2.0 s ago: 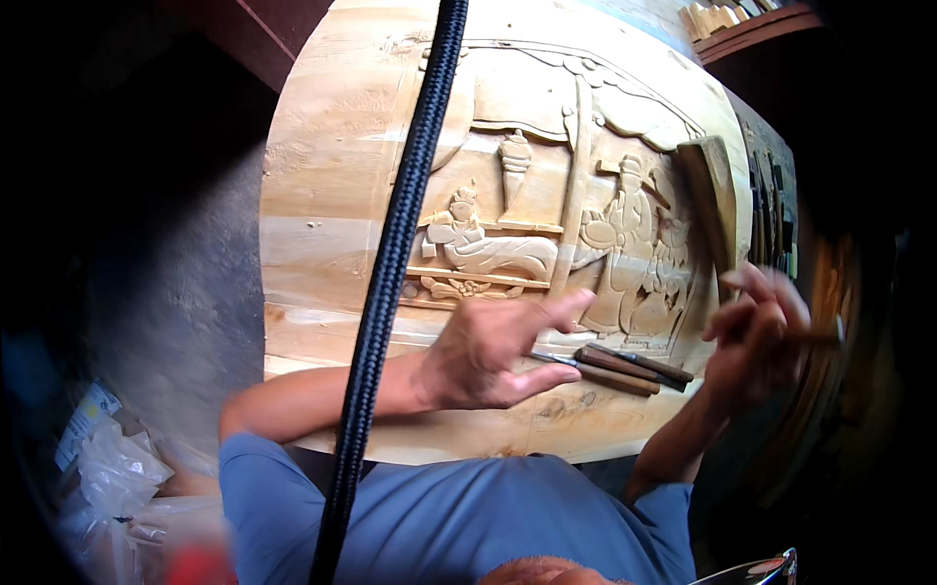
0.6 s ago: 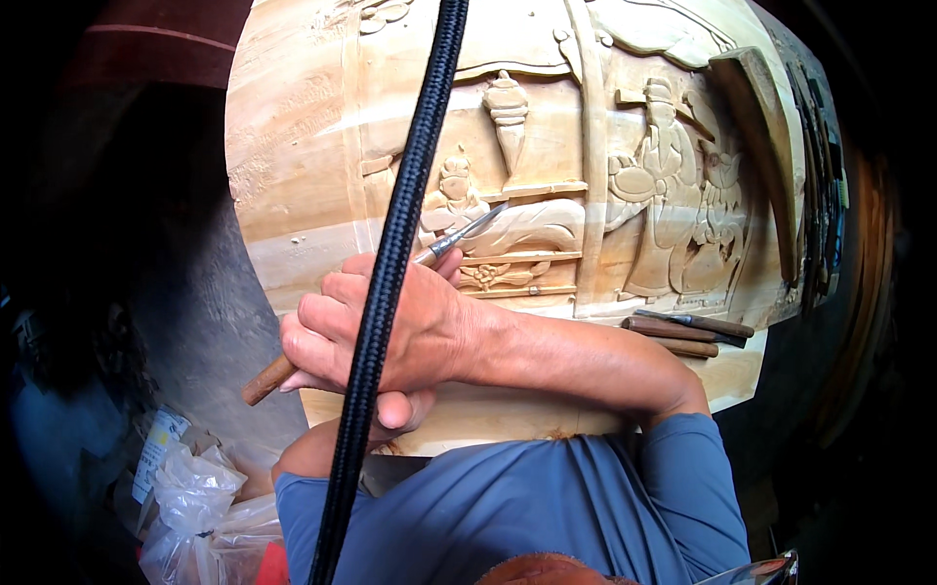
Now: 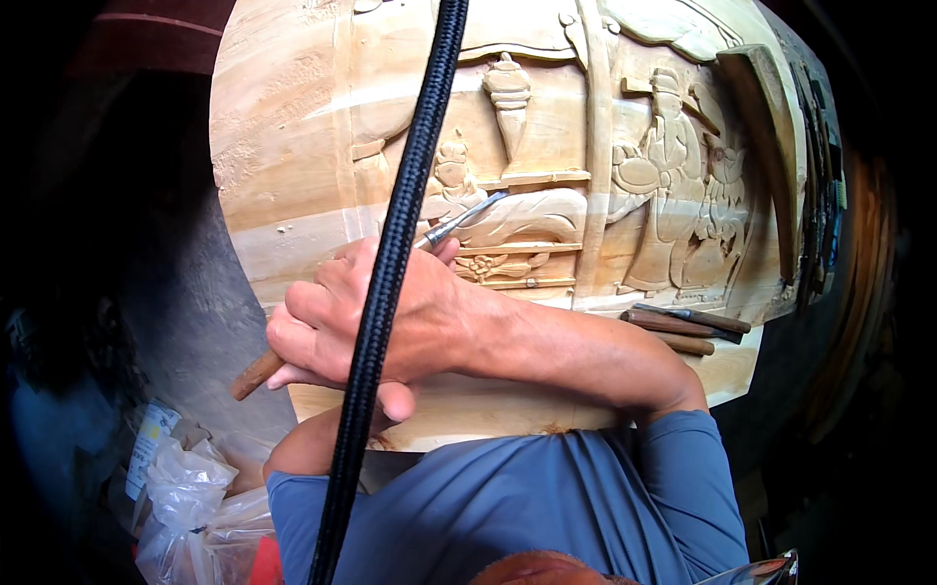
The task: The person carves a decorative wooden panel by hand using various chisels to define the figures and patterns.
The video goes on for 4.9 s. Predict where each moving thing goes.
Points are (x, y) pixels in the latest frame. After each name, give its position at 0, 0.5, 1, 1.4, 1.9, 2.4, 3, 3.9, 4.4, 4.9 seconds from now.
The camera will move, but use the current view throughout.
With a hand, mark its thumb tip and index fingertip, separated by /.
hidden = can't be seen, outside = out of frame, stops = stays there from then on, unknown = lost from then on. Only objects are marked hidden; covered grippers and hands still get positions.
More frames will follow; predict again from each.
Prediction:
wooden-handled carving chisel: (372, 290) (369, 278) (369, 269) (370, 283) (369, 271) (372, 274) (376, 260) (370, 265) (374, 259) (364, 273)
right hand: (293, 382)/(313, 322) (284, 348)/(316, 298) (292, 350)/(312, 295) (289, 356)/(315, 306) (289, 337)/(315, 293) (286, 349)/(305, 295) (293, 328)/(310, 273) (284, 334)/(304, 279) (297, 316)/(309, 276) (285, 343)/(290, 288)

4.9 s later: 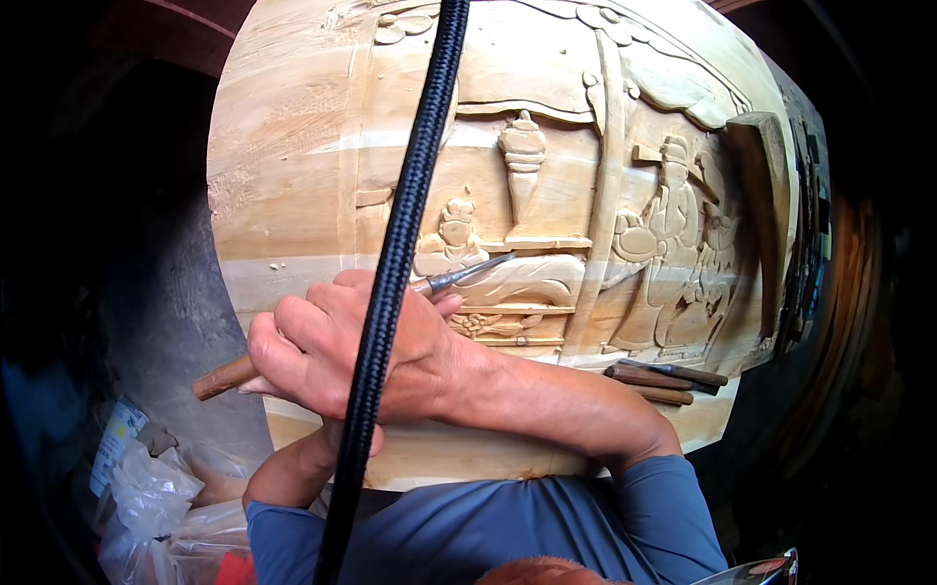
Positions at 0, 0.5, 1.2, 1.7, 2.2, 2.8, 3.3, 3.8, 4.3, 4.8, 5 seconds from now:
wooden-handled carving chisel: (356, 317) (359, 308) (361, 320) (362, 312) (372, 296) (382, 306) (389, 293) (379, 299) (390, 286) (404, 286) (401, 295)
left hand: (386, 450)/(402, 322) (373, 449)/(390, 332) (382, 429)/(397, 339) (383, 431)/(393, 343) (377, 422)/(379, 348) (385, 417)/(401, 307) (381, 419)/(400, 287) unknown
right hand: (272, 382)/(281, 328) (279, 358)/(287, 316) (280, 381)/(289, 332) (286, 357)/(299, 317) (288, 346)/(312, 314) (291, 367)/(316, 322) (287, 356)/(329, 319) (283, 358)/(322, 321) (280, 341)/(324, 297) (300, 343)/(342, 303) (296, 361)/(336, 310)

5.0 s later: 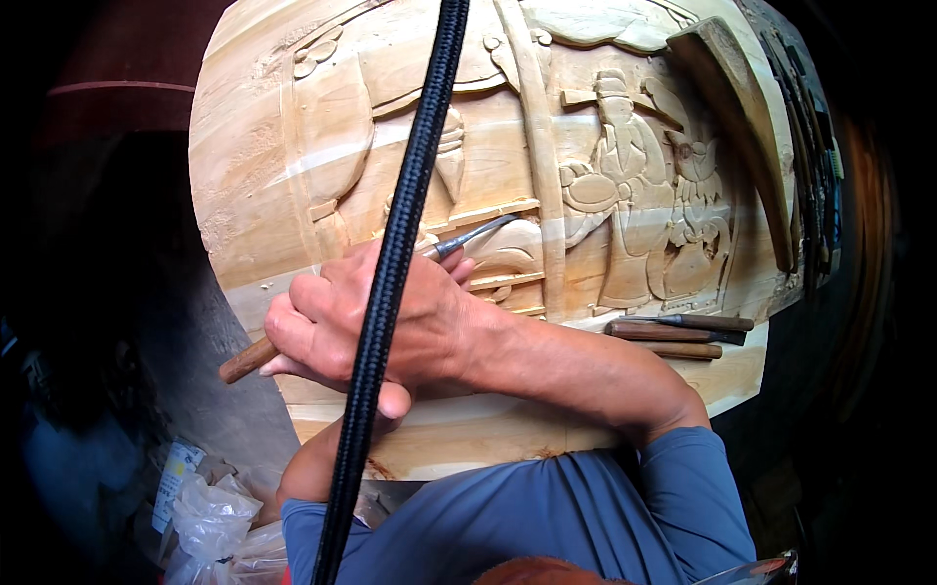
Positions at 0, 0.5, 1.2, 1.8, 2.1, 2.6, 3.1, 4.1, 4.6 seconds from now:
wooden-handled carving chisel: (369, 291) (369, 293) (366, 275) (373, 285) (376, 282) (381, 306) (360, 279) (389, 297) (381, 285)
right hand: (287, 363)/(312, 314) (282, 370)/(309, 319) (289, 326)/(315, 296) (292, 357)/(316, 309) (296, 353)/(316, 308) (303, 363)/(295, 313) (284, 343)/(286, 296) (317, 357)/(327, 317) (301, 351)/(329, 317)

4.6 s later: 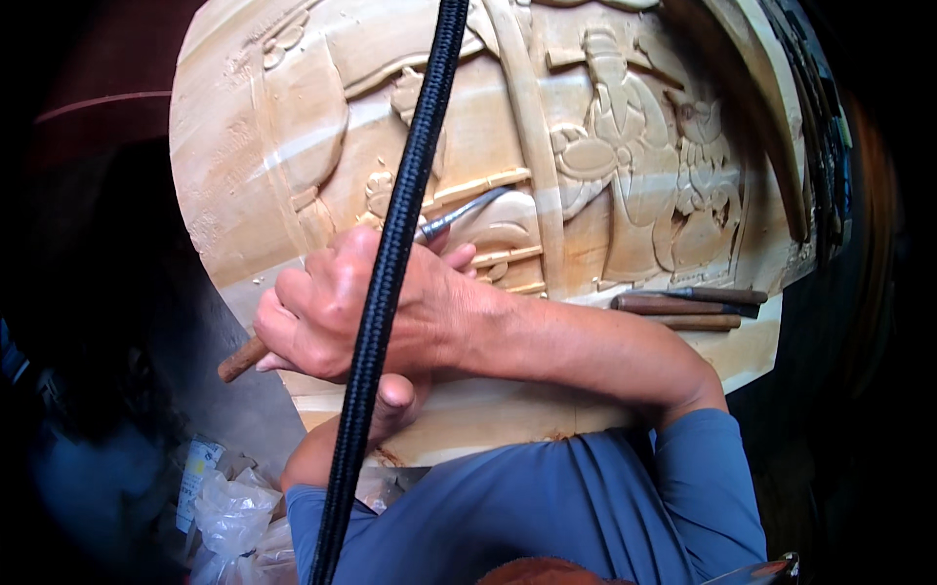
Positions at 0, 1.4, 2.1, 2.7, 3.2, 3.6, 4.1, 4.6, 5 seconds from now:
wooden-handled carving chisel: (366, 273) (672, 351) (652, 317) (650, 302) (652, 283) (639, 341) (653, 334) (654, 331) (643, 335)
left hand: (474, 383)/(451, 228) (607, 367)/(606, 257) (615, 355)/(598, 213) (614, 355)/(585, 193) (620, 354)/(563, 176) (628, 347)/(575, 194) (626, 338)/(595, 200) (622, 328)/(588, 194) (620, 340)/(583, 194)
right hand: (294, 348)/(319, 311) (816, 466)/(693, 366) outside/(688, 424) (743, 582)/(679, 409) (827, 472)/(683, 377) (670, 548)/(653, 408) (673, 571)/(661, 408) (670, 570)/(659, 403) (646, 561)/(636, 397)

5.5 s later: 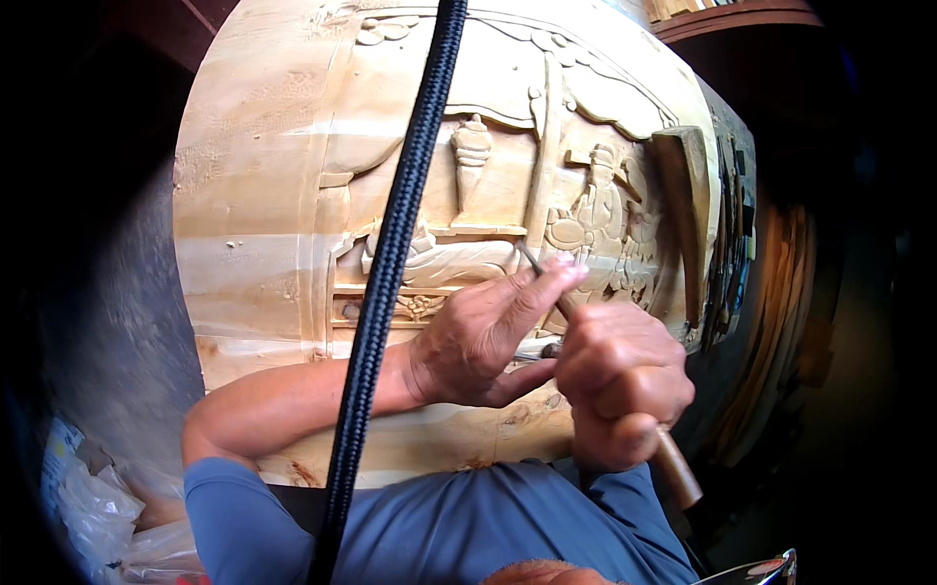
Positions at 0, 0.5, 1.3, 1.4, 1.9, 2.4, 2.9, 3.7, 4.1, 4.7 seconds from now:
wooden-handled carving chisel: (611, 361) (648, 383) (354, 318) (362, 307) (361, 296) (358, 288) (350, 279) (376, 271) (373, 254) (487, 304)
left hand: (559, 369)/(571, 262) (550, 403)/(591, 301) (425, 475)/(391, 245) (438, 464)/(391, 238) (375, 280)/(419, 226) (429, 246)/(409, 214) (415, 258)/(400, 220) (525, 375)/(427, 211) (460, 398)/(427, 210) (458, 417)/(469, 314)
right hand: (661, 444)/(606, 406) (726, 495)/(669, 386) (248, 424)/(295, 354) (246, 421)/(298, 347) (242, 397)/(303, 334) (240, 389)/(299, 320) (235, 367)/(287, 302) (244, 341)/(301, 290) (244, 313)/(313, 267) (406, 293)/(442, 283)

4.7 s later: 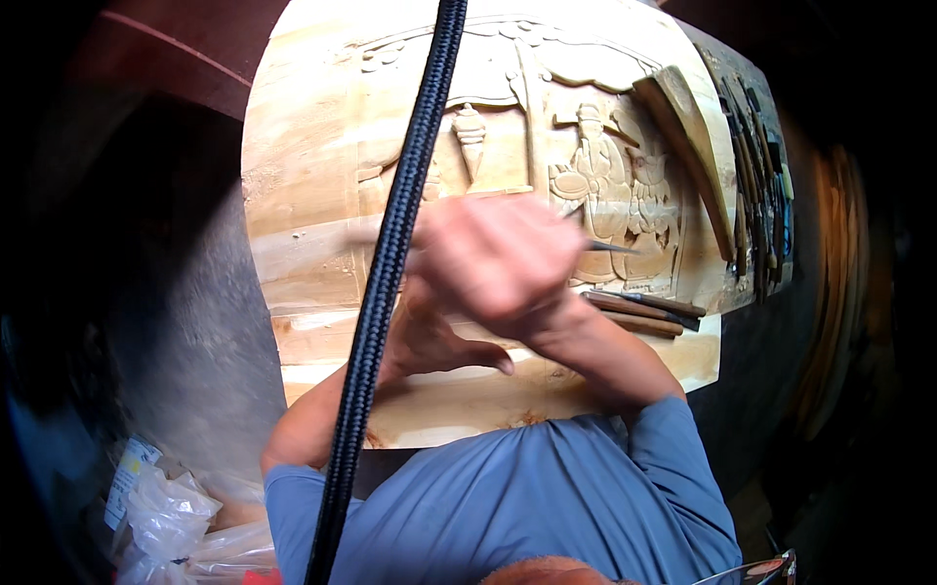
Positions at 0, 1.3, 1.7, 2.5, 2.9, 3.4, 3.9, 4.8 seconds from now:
wooden-handled carving chisel: (490, 241) (461, 253) (406, 254) (400, 240) (399, 247) (398, 240) (412, 246) (617, 373)
left hand: (500, 366)/(502, 273) (483, 391)/(477, 254) (428, 398)/(421, 270) (416, 395)/(409, 284) (420, 390)/(414, 286) (415, 385)/(411, 292) (420, 351)/(421, 270) (467, 310)/(461, 285)
right hand: (423, 239)/(452, 229) (363, 314)/(420, 278) (308, 331)/(355, 284) (301, 300)/(349, 261) (306, 316)/(338, 277) (300, 301)/(347, 263) (314, 287)/(358, 260) (580, 358)/(595, 366)

